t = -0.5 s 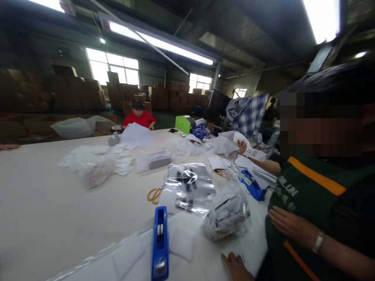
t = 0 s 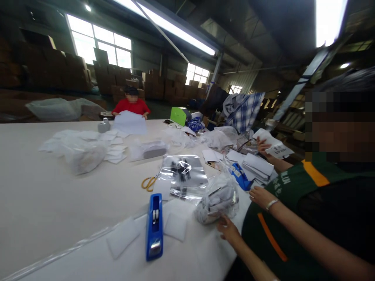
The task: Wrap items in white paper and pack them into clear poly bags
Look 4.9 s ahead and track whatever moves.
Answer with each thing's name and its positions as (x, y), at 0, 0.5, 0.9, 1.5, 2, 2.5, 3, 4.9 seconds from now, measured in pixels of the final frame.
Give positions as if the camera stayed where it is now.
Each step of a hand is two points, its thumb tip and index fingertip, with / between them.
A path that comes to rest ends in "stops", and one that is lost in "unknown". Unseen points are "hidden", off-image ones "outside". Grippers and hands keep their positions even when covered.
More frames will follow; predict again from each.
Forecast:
clear poly bag with printed text: hidden hidden hidden hidden hidden (184, 176) (182, 177) (116, 231)
right hand: (218, 223)/(220, 216) (219, 232)/(219, 221) (274, 234)/(260, 225) (256, 245)/(250, 236) (214, 262)/(207, 249) (197, 251)/(196, 240) (197, 251)/(196, 241) (184, 171)/(181, 175)

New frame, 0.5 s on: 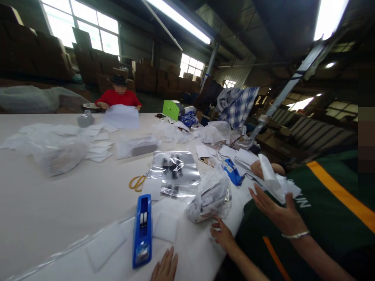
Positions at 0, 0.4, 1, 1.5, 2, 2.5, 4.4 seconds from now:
clear poly bag with printed text: hidden hidden hidden hidden (175, 174) (174, 175) (97, 238)
right hand: (211, 229)/(211, 218) (263, 230)/(250, 220) (246, 241)/(241, 232) (205, 260)/(198, 247) (187, 250)/(187, 239) (188, 250)/(187, 240) (175, 169)/(172, 174)

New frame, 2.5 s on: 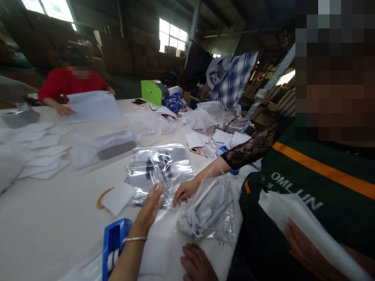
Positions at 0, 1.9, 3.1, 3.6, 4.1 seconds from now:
blue tape dispenser: (115, 246) (115, 246) (115, 246) (111, 235) (121, 258)
clear poly bag with printed text: (159, 180) outside outside (58, 278) (81, 264)
stack of clear poly bags: (161, 166) (152, 177) (148, 183) stops
left hand: (163, 187)/(162, 185) outside unknown
right hand: (185, 274)/(183, 261) (157, 178)/(153, 184) outside (109, 250)/(122, 205) (130, 235)/(136, 211)

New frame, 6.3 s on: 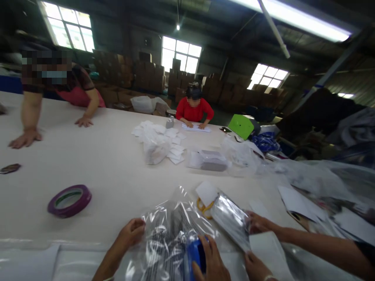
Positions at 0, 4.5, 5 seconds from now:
blue tape dispenser: (196, 258) (207, 279) (207, 279)
clear poly bag with printed text: (170, 238) (177, 250) (177, 250)

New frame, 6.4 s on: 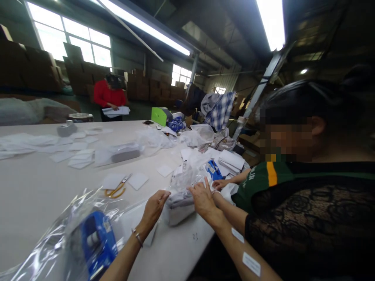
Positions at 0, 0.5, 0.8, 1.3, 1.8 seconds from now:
paper-wrapped item in a poly bag: (182, 205) (168, 203) (168, 200) (171, 196) (171, 197)
left hand: (169, 193)/(171, 197) (148, 189)/(152, 192) (146, 180)/(150, 184) (150, 173)/(154, 177) (150, 177)/(154, 181)
right hand: (197, 195)/(186, 189) (186, 201)/(182, 197) (190, 182)/(188, 180) (198, 173)/(195, 174) (201, 176)/(202, 175)

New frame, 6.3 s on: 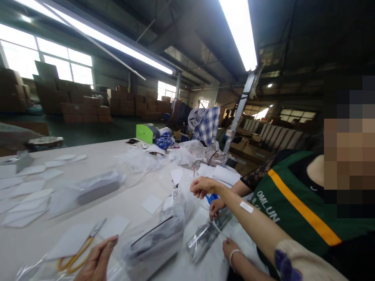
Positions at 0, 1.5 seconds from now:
left hand: (112, 243)/(114, 239) (122, 238)/(126, 239)
right hand: (192, 192)/(192, 192) (185, 200)/(184, 205)

